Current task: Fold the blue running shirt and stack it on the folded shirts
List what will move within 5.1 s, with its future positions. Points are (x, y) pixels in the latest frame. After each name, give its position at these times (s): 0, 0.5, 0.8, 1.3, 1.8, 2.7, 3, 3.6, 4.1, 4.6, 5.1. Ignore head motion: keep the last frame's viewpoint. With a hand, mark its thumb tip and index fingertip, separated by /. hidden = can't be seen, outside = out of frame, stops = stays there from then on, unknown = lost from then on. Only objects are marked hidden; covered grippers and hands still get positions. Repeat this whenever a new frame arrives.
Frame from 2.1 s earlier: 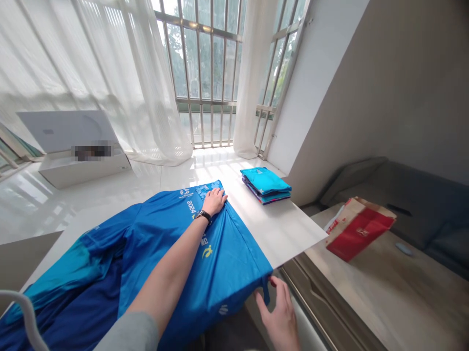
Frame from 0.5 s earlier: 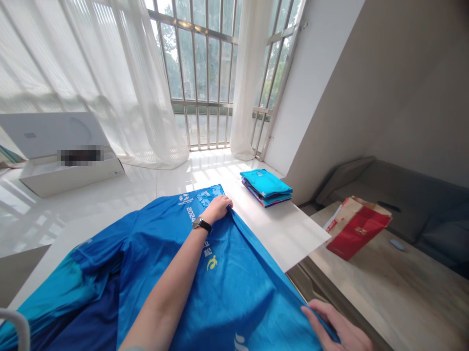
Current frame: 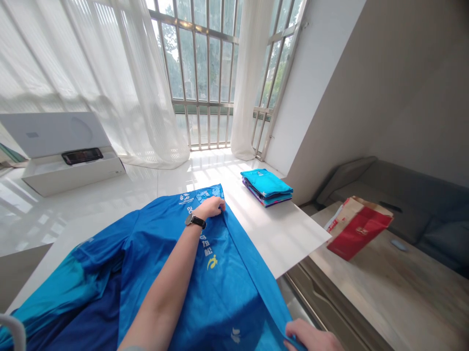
blue running shirt: (199, 269) (199, 267) (198, 263) (196, 253) (196, 253) (197, 252) (197, 252) (199, 254) (196, 260) (212, 254) (212, 254)
left hand: (217, 211)/(224, 212) (217, 204)/(214, 198) (218, 210)/(212, 197) (213, 215)/(206, 197) (211, 203)/(205, 195) (213, 201)/(209, 196) (213, 205)/(208, 195) (202, 203)/(197, 191) (146, 242)/(136, 226) (132, 238)/(120, 233) (134, 223)/(135, 215)

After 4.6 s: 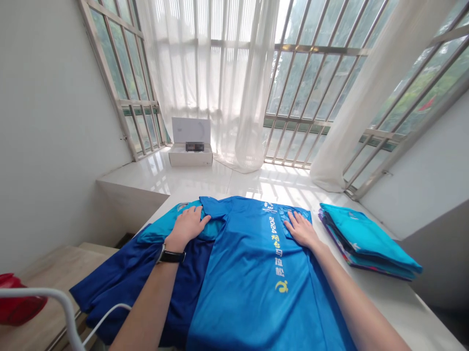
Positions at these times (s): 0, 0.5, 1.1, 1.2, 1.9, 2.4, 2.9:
blue running shirt: (261, 271) (261, 271) (261, 266) (262, 265) (263, 266) (265, 259) (268, 256)
left hand: (209, 214)/(203, 206) (213, 204)/(214, 198) (246, 200)/(249, 187) (242, 200)/(244, 189) (240, 228)/(238, 219) (239, 234)/(236, 226) (246, 223)/(237, 220)
right hand: (286, 221)/(289, 212) (287, 221)/(290, 213) (243, 187)/(240, 195) (241, 195)/(244, 197) (255, 204)/(256, 197) (258, 204)/(258, 198) (261, 206)/(262, 200)

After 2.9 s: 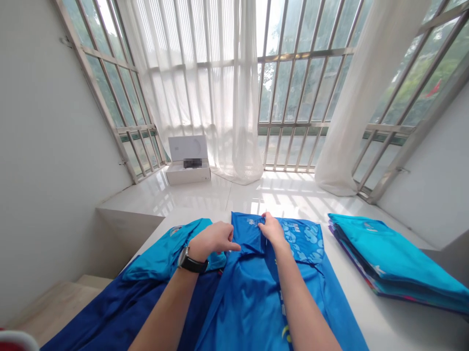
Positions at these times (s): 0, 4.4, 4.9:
blue running shirt: (271, 291) (283, 308) (282, 305)

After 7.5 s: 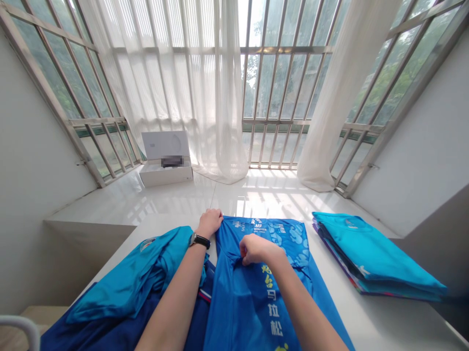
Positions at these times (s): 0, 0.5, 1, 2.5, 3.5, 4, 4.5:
blue running shirt: (267, 295) (269, 297) (269, 297) (268, 297) (268, 301) (274, 327) (274, 327)
left hand: (222, 216)/(221, 219) (222, 216)/(220, 218) (222, 216)/(220, 218) (229, 217)/(229, 216) (242, 224)/(241, 223) (248, 224)/(247, 221) outside
right hand: (247, 268)/(244, 261) (240, 256)/(246, 261) (240, 269)/(245, 260) (249, 253)/(250, 252) (287, 234)/(287, 235) (292, 238)/(289, 238) outside

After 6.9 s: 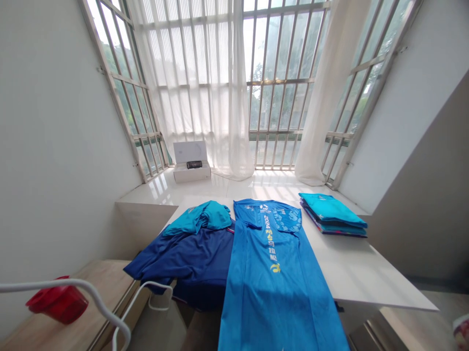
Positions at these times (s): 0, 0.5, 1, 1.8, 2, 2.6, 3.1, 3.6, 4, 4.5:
blue running shirt: (274, 268) (275, 269) (276, 266) (276, 252) (274, 252) (274, 252) (274, 252) (274, 251) (274, 252) (274, 248)
left hand: (233, 323)/(234, 328) (242, 341)/(236, 341) (236, 297)/(237, 299) (243, 227)/(243, 233) (240, 231)/(238, 234) (245, 226)/(245, 226) (241, 224)/(245, 219) (259, 241)/(259, 227) (259, 240)/(258, 228) (264, 263)/(260, 241)

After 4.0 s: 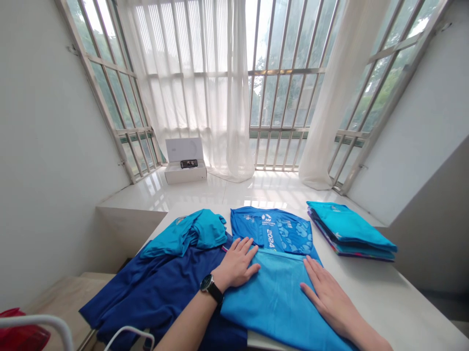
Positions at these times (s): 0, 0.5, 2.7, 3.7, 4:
blue running shirt: (277, 273) (278, 271) (293, 318) (285, 275) (285, 273)
left hand: (260, 265)/(259, 247) (268, 301)/(262, 267) outside (244, 232)/(240, 236) (240, 229)/(239, 221)
right hand: (301, 282)/(302, 260) (297, 303)/(298, 275) outside (313, 245)/(314, 251) (316, 244)/(315, 243)

